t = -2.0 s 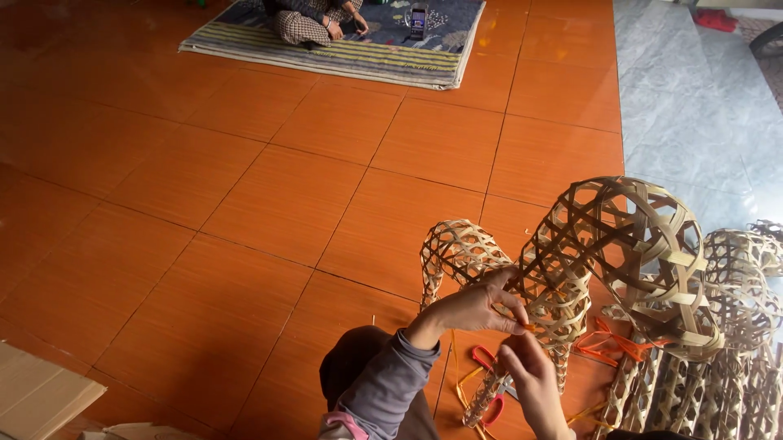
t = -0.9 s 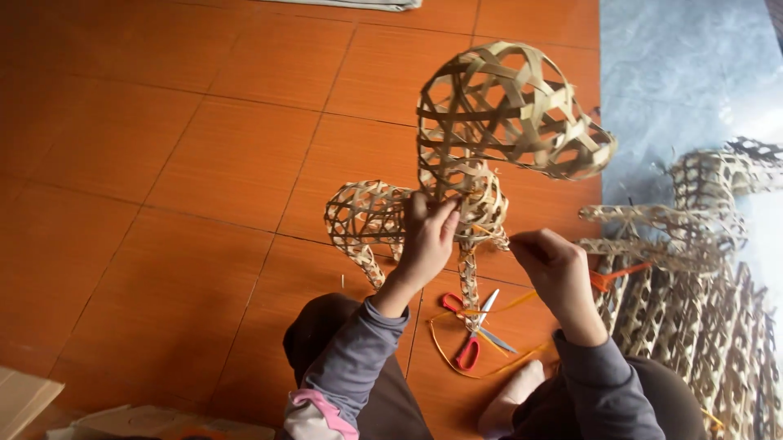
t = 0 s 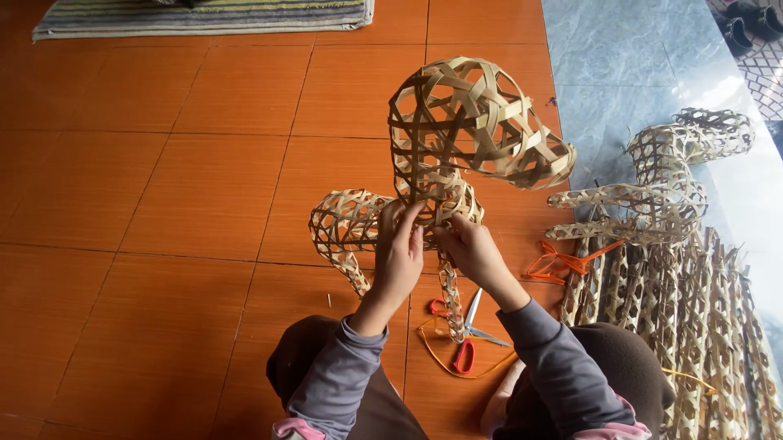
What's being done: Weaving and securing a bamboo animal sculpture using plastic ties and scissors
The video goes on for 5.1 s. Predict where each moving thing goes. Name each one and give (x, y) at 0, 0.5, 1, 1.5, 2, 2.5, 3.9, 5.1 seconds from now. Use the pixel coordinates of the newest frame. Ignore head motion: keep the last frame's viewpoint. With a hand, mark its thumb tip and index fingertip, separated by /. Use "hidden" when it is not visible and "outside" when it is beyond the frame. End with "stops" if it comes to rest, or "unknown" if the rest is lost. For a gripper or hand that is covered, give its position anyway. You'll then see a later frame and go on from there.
woven bamboo horse sculpture: (440, 166) (446, 178) (449, 183) (450, 182) (446, 185) (447, 181) (471, 188) (476, 193)
yellow plastic tie strip: (436, 230) (439, 230) (440, 232) (451, 226) (455, 229) (457, 224) (455, 225) (430, 270)
left hand: (417, 223)/(426, 205) (428, 235)/(429, 235) (430, 237)/(433, 229) (428, 232)/(433, 236) (444, 230)/(446, 240) (452, 240)/(454, 237) (454, 230)/(454, 229) (460, 245)/(458, 252)
right hand: (433, 231)/(442, 240) (444, 225)/(441, 239) (442, 229)/(441, 241) (469, 231)/(471, 222) (465, 232)/(471, 223) (445, 253)/(447, 245) (471, 243)/(457, 220) (469, 235)/(462, 237)

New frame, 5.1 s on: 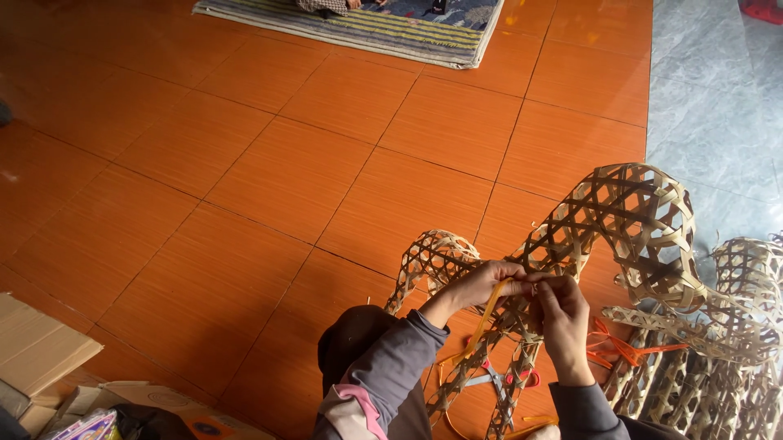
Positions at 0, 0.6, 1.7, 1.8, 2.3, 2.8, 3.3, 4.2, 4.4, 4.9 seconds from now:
woven bamboo horse sculpture: (560, 244) (561, 245) (552, 246) (549, 246) (550, 243) (547, 244) (546, 246) (542, 228) (531, 213) (549, 214)
yellow plastic tie strip: (492, 303) (501, 322) (606, 361) (602, 362) (581, 339) (586, 336) (596, 335) (597, 349) (573, 353) (523, 377)
left hand: (529, 288)/(525, 295) (513, 282)/(534, 273) (519, 286)/(524, 287) (521, 286)/(524, 289) (521, 276)/(525, 272) (514, 278)/(526, 266) (508, 286)/(514, 286) (492, 332)/(486, 337) (492, 302)/(490, 303) (521, 280)/(502, 287)
right hand: (542, 282)/(534, 282) (530, 288)/(528, 292) (527, 296)/(526, 259) (532, 294)/(522, 263) (524, 296)/(520, 285) (518, 294)/(517, 287) (517, 284)/(512, 281) (523, 301)/(520, 292) (496, 314)/(494, 294) (471, 339)/(486, 313)

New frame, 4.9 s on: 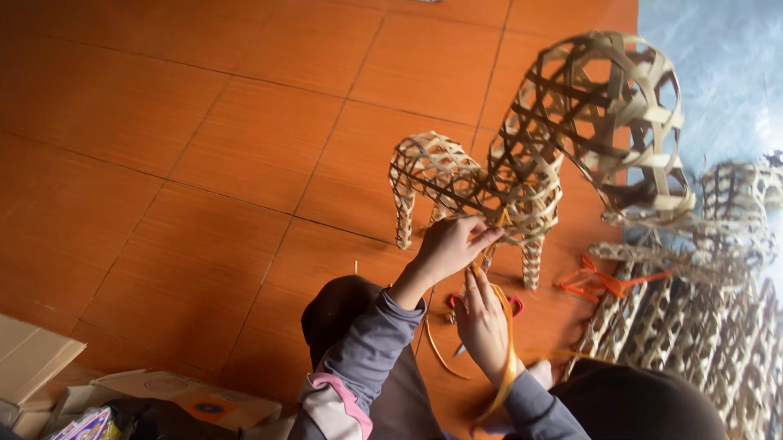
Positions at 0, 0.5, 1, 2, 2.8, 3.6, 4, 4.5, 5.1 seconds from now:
woven bamboo horse sculpture: (529, 159) (520, 174) (524, 178) (525, 154) (517, 159) (520, 151) (522, 155) (530, 150) (525, 147)
red-handled scissors: (499, 313) (499, 313) (500, 314) (557, 330) (528, 277) (529, 291) (529, 294) (509, 253) (545, 287)
yellow plastic tie strip: (509, 330) (485, 237) (463, 243) (484, 216) (492, 222) (481, 207) (479, 213) (493, 212) (499, 220)
left hand: (502, 234)/(483, 242) (489, 244)/(478, 249) (483, 241)/(470, 253) (484, 228)/(480, 241) (504, 239)/(512, 252) (479, 228)/(476, 242) (473, 223)/(475, 241) (483, 227)/(481, 242) (484, 233)/(481, 248)
right hand: (455, 297)/(469, 270) (475, 345)/(475, 331) (492, 333)/(498, 310) (565, 356)/(556, 367) (505, 299)/(497, 294) (506, 308)/(510, 288) (527, 306)/(503, 299) (525, 260)/(499, 272) (534, 281)/(532, 273)

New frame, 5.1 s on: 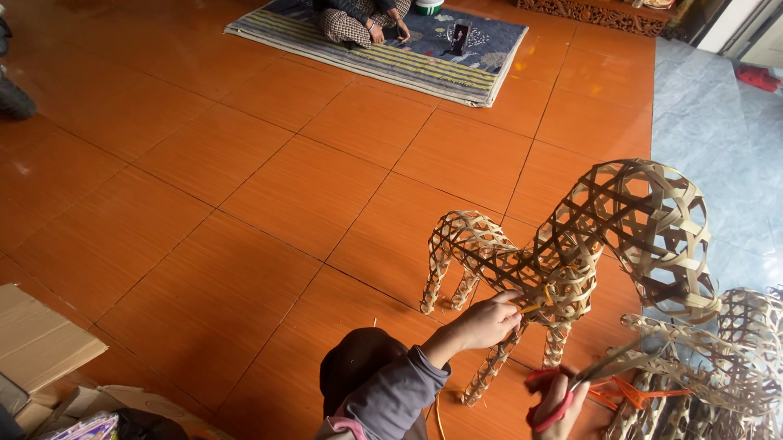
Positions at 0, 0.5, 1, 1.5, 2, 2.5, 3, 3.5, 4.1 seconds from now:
woven bamboo horse sculpture: (565, 247) (564, 244) (567, 248) (561, 244) (562, 272) (523, 265) (516, 284) (532, 278) (549, 270)
red-handled scissors: (575, 383) (562, 426) (578, 432) stops
yellow plastic tie strip: (529, 309) (528, 318) (524, 320) (516, 366) (507, 416) stops
left hand: (519, 317)/(514, 332) (520, 328)/(517, 333) (521, 328)/(522, 328) (520, 323)/(515, 319) (509, 304)/(508, 301) (511, 321)/(493, 294) (496, 314)/(497, 301) (494, 307)/(491, 285) (530, 311)/(522, 308)
right hand: (562, 376)/(559, 368) (542, 400)/(549, 397) (495, 332)/(500, 330) (589, 341)/(601, 318) (548, 346)/(562, 342) (530, 361)/(536, 344) (526, 357)/(531, 346) (534, 357)/(536, 349) (497, 345)/(517, 339)

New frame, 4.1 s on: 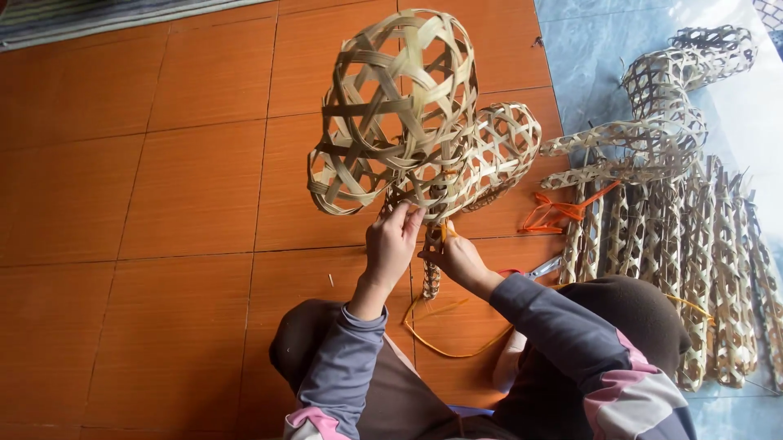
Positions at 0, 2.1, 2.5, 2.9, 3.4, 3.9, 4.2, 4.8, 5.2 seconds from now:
woven bamboo horse sculpture: (428, 153) (440, 138) (447, 142) (442, 141) (437, 145) (439, 148) (440, 147) (438, 143) (444, 154)
yellow plastic tie strip: (447, 308) hidden (498, 392) (454, 228) (454, 223) (460, 221) (449, 228) (449, 227) (451, 218)
left hand: (418, 210)/(415, 209) (430, 198)/(444, 200) (434, 208)/(444, 189) (437, 202)/(446, 210) (437, 205)/(445, 204) (437, 209)/(442, 200) (435, 208)/(440, 198) (437, 207)/(446, 205) (438, 209)/(447, 216)

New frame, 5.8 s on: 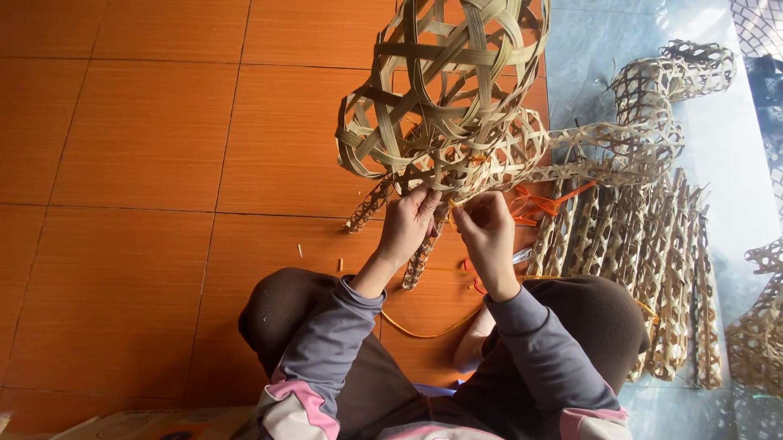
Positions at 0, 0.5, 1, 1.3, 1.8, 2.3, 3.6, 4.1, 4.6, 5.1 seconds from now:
yellow plastic tie strip: (451, 215) (452, 220) (461, 268) (463, 271) (460, 284) (458, 202) (458, 267) (461, 273) (454, 207) (456, 224)
left hand: (437, 191)/(445, 199) (438, 191)/(441, 212) (440, 193)/(450, 186) (440, 193)/(449, 182) (439, 194)/(449, 183) (435, 190)/(439, 205) (440, 188)/(448, 207) (430, 186)/(433, 203) (424, 194)/(428, 200) (441, 221)/(441, 231)
right hand: (455, 208)/(464, 206) (454, 199)/(502, 171) (457, 200)/(492, 165) (457, 200)/(484, 165) (456, 200)/(481, 161) (450, 207)/(472, 199) (456, 196)/(484, 160) (456, 197)/(475, 158) (461, 193)/(478, 157) (468, 188)/(474, 164)

